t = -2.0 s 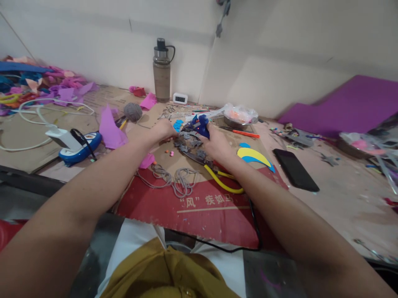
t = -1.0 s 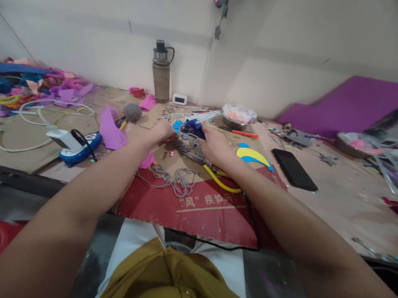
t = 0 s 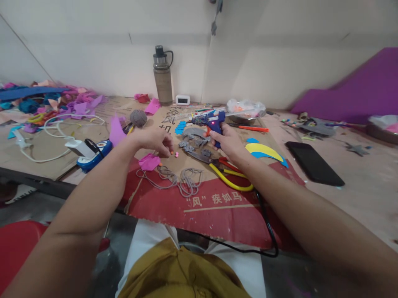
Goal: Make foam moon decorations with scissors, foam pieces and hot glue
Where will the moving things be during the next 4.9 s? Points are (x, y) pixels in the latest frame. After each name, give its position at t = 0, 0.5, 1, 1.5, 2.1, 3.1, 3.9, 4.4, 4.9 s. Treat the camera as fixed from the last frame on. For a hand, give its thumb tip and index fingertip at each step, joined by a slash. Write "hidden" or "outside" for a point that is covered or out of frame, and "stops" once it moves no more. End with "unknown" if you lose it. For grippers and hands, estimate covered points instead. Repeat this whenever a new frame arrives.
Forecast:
small pink bead: (176, 156) (176, 156) (176, 156) (176, 155) (173, 148) hidden hidden hidden hidden
left hand: (169, 156)/(172, 154) (172, 155)/(173, 154) (169, 154)/(171, 152) (177, 154)/(179, 154) (171, 149)/(172, 149) (173, 149)/(173, 150) (179, 134)/(178, 133) (187, 130)/(184, 129) (186, 131)/(186, 128)

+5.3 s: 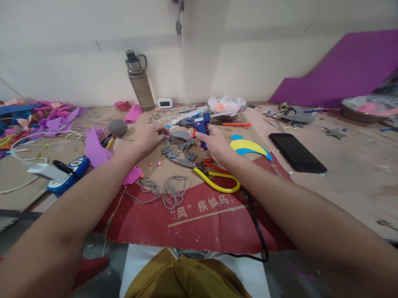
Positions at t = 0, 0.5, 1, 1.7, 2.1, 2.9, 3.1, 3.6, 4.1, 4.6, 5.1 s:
blue hot glue gun: (200, 123) (199, 123) (199, 123) (199, 124) (199, 124) (191, 127) stops
left hand: (168, 136)/(169, 135) (167, 136)/(169, 135) (169, 137)/(167, 135) (169, 137)/(167, 135) (164, 132)/(161, 134) (159, 142)/(155, 143) (155, 147)/(152, 146) (157, 168)/(159, 164) (158, 167)/(158, 165) (157, 159)/(158, 159) (156, 159)/(158, 159)

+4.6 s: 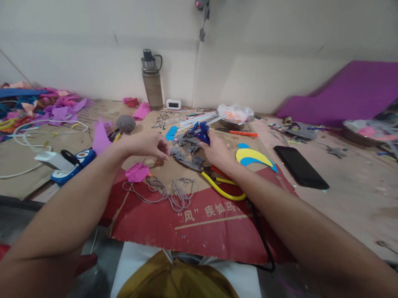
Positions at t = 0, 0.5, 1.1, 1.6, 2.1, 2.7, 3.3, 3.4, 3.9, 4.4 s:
left hand: (166, 158)/(166, 159) (166, 158)/(166, 159) (166, 156)/(167, 156) (172, 141)/(170, 139) (179, 136)/(174, 135) stops

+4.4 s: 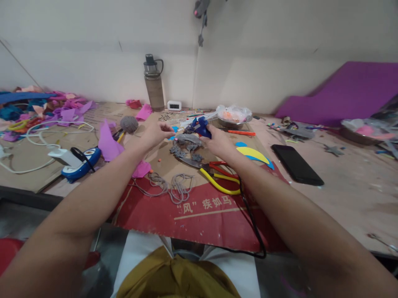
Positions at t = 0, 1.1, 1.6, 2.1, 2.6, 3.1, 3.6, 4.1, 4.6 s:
blue hot glue gun: (201, 127) (200, 127) (202, 127) (208, 126) stops
left hand: (178, 134)/(173, 134) (176, 135)/(174, 134) (178, 134)/(175, 133) (185, 134)/(183, 135) (185, 136)/(184, 136) (185, 135)/(184, 136) (179, 133)/(184, 132) (177, 134)/(183, 133) (176, 135)/(183, 136)
right hand: (200, 137)/(200, 129) (200, 137)/(199, 130) (201, 136)/(201, 128) (206, 137)/(206, 133) stops

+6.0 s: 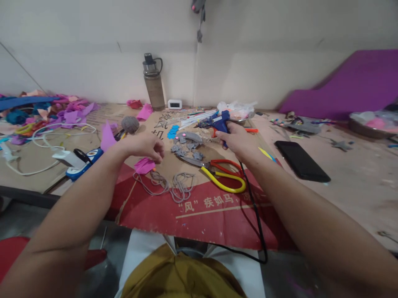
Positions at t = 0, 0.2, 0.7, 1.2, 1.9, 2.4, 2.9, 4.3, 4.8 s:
blue hot glue gun: (220, 122) (219, 124) (215, 128) (215, 127) (221, 128) (221, 130) (221, 130) (218, 130) (218, 130)
left hand: (160, 160)/(162, 159) (158, 160)/(160, 160) (165, 147)/(166, 148) (186, 126)/(184, 124) (187, 129)/(183, 128) (187, 131)/(184, 130) stops
right hand: (216, 132)/(214, 130) (217, 135)/(216, 132) (213, 137)/(214, 131) (213, 137)/(214, 130) (222, 138)/(222, 133) (221, 139)/(222, 136) (221, 140)/(221, 134) (220, 139)/(218, 133) (220, 139)/(218, 133)

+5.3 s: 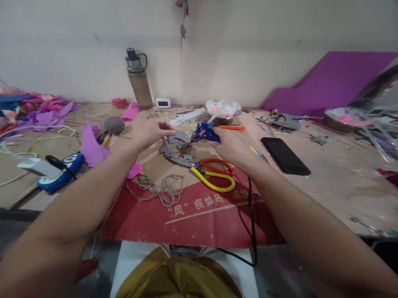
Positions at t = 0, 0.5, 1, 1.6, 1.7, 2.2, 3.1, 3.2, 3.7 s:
blue hot glue gun: (206, 131) (213, 125) (209, 128) (208, 130) (207, 131) (215, 123) (221, 117) stops
grey foam moon decoration: (180, 136) (183, 137) (183, 137) (183, 137) (183, 137) (185, 138) (185, 144) stops
left hand: (176, 134)/(173, 132) (181, 135)/(179, 133) (182, 135)/(180, 134) (182, 135)/(180, 135) (182, 135)/(181, 135) (185, 135)/(183, 134) (188, 142)/(190, 143) stops
right hand: (207, 141)/(206, 136) (213, 135)/(213, 126) (209, 138)/(210, 133) (208, 139)/(208, 137) (208, 140)/(209, 137) (215, 134)/(214, 129) (219, 130)/(217, 124) stops

